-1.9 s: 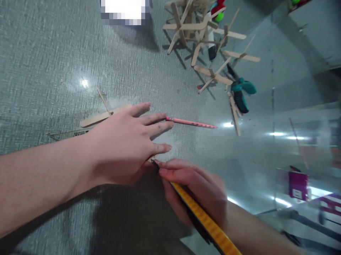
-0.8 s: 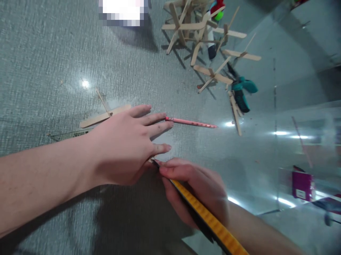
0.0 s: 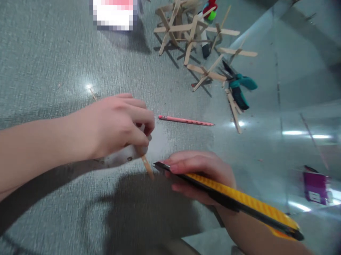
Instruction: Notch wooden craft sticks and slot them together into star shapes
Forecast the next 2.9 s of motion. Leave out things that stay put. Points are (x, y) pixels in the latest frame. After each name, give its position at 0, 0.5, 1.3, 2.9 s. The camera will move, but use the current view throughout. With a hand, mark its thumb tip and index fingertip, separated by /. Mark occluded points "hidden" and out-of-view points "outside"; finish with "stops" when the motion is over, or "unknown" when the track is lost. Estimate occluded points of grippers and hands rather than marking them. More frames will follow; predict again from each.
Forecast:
yellow and black utility knife: (232, 198) (225, 195) (211, 175) (218, 171)
left hand: (139, 141)/(141, 154) (141, 150)/(140, 160) (138, 147)/(137, 158) unknown
right hand: (171, 184)/(172, 176) (169, 172)/(162, 170) (161, 169)/(153, 172) (163, 165)/(158, 169)

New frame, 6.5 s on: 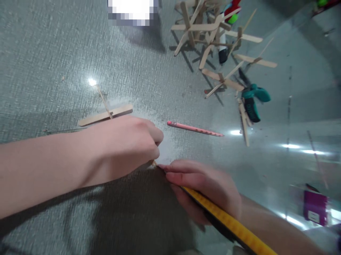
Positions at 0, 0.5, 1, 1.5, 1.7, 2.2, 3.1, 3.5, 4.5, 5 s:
yellow and black utility knife: (217, 216) outside (216, 161) (226, 173) stops
notched wooden craft stick: hidden (163, 166) (170, 205) (45, 104) (63, 94) (78, 131) (104, 135) (104, 135) (85, 151) hidden
cross of two slotted craft sticks: (110, 115) (110, 115) (110, 115) (99, 114) (105, 112) (133, 179) (111, 207) (109, 207) (147, 156) (137, 140)
right hand: (173, 186)/(163, 181) (223, 151)/(226, 140) (207, 160)/(215, 151) (103, 129)/(105, 123) (117, 123)/(113, 126) (157, 212)/(130, 201) unknown

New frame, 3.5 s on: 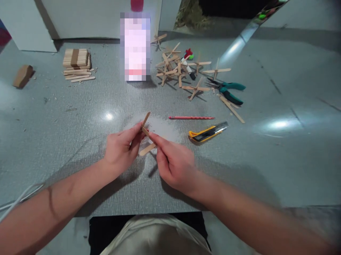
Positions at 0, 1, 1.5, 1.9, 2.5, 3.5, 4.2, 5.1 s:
yellow and black utility knife: (207, 133) (207, 133) (207, 133) (207, 133) (228, 140) (198, 135) hidden hidden
notched wooden craft stick: (143, 125) (141, 125) (161, 150) (164, 145) (160, 147) (151, 135) (171, 163) (175, 167)
cross of two slotted craft sticks: (152, 143) (163, 131) (157, 132) stops
left hand: (142, 136)/(147, 124) (146, 132)/(140, 128) (152, 155)/(154, 160) (160, 151)/(158, 148) (152, 149)/(157, 149) (146, 133)/(147, 140) (161, 158)/(161, 168) (167, 163)/(167, 173)
right hand: (159, 150)/(147, 131) (168, 137)/(158, 128) (177, 159)/(164, 148) (172, 145)/(167, 143) (210, 147)/(214, 145) (192, 144)/(185, 137) (184, 161)/(171, 162) (178, 165)/(178, 172)

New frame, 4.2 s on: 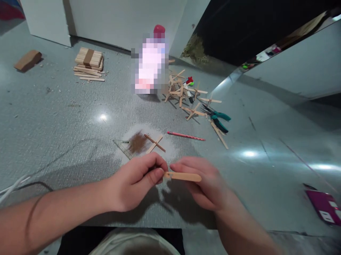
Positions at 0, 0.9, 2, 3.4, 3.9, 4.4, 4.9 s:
notched wooden craft stick: (172, 176) (175, 180) (177, 186) (180, 189) (179, 192) (180, 194) (181, 196)
left hand: (163, 170)/(162, 179) (168, 175)/(166, 185) (164, 181)/(165, 188) (166, 182)/(165, 190) (167, 184)/(164, 193) (168, 186)/(165, 195) (171, 189)/(165, 198)
right hand: (181, 175)/(170, 174) (176, 178)/(174, 186) (182, 189)/(178, 198) (182, 187)/(180, 196) (184, 193)/(182, 200) (182, 194)/(183, 200) (185, 194)/(175, 193)

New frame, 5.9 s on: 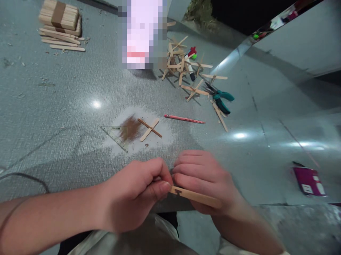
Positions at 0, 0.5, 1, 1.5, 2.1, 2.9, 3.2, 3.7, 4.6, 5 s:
right hand: (182, 191)/(173, 189) (180, 188)/(174, 189) (174, 186)/(172, 186) (181, 192)/(176, 192) (180, 195)/(186, 196) (180, 195)/(180, 195) (179, 190)/(174, 189) (182, 198)/(179, 195) (177, 188)/(178, 193) (178, 188)/(174, 189)

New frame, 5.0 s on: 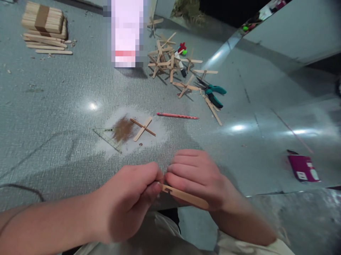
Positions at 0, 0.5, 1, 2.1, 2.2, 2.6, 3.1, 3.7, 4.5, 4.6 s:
yellow and black utility knife: hidden (188, 151) hidden hidden hidden hidden hidden (194, 153) (200, 156) hidden
left hand: (159, 183)/(150, 199) (158, 181)/(149, 199) (162, 183)/(152, 201) (166, 183)/(152, 200) (166, 182)/(150, 200) (167, 183)/(153, 201) (166, 185)/(153, 202) (166, 184)/(151, 201) (162, 180)/(152, 196) (161, 181)/(151, 197)
right hand: (170, 186)/(168, 187) (167, 183)/(165, 184) (171, 187)/(166, 186) (170, 191)/(174, 194) (171, 190)/(173, 193) (169, 188)/(172, 192) (169, 189)/(171, 192) (172, 182)/(166, 187) (174, 177)/(164, 179) (172, 172)/(166, 173)

